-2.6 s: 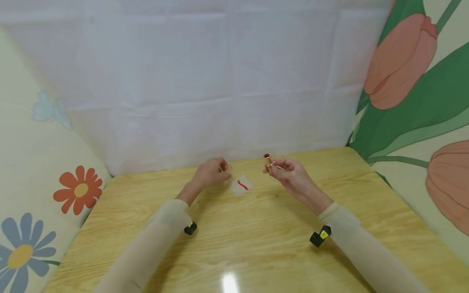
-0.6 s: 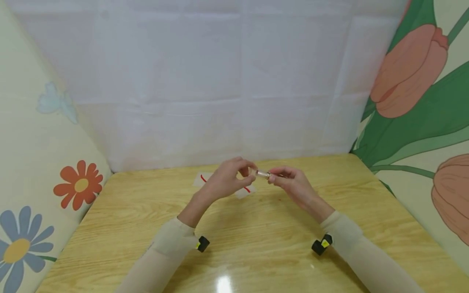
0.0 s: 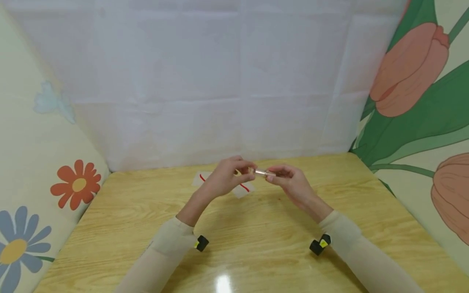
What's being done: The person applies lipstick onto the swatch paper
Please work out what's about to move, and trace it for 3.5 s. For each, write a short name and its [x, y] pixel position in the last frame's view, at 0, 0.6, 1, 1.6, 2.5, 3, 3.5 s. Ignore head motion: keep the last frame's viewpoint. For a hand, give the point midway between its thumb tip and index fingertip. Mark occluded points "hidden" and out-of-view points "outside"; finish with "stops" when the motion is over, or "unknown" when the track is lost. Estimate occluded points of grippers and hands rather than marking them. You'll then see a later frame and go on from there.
red lipstick in metallic tube: [265, 173] [267, 170] [274, 162] [296, 155] [306, 153] [300, 149] [287, 148]
clear lipstick cap: [258, 172] [260, 169] [268, 161] [287, 154] [309, 147] [305, 143] [291, 144]
left hand: [241, 173] [242, 170] [236, 166] [228, 165] [226, 166] [224, 166] [222, 169]
right hand: [252, 173] [255, 170] [263, 162] [283, 154] [289, 154] [282, 152] [269, 150]

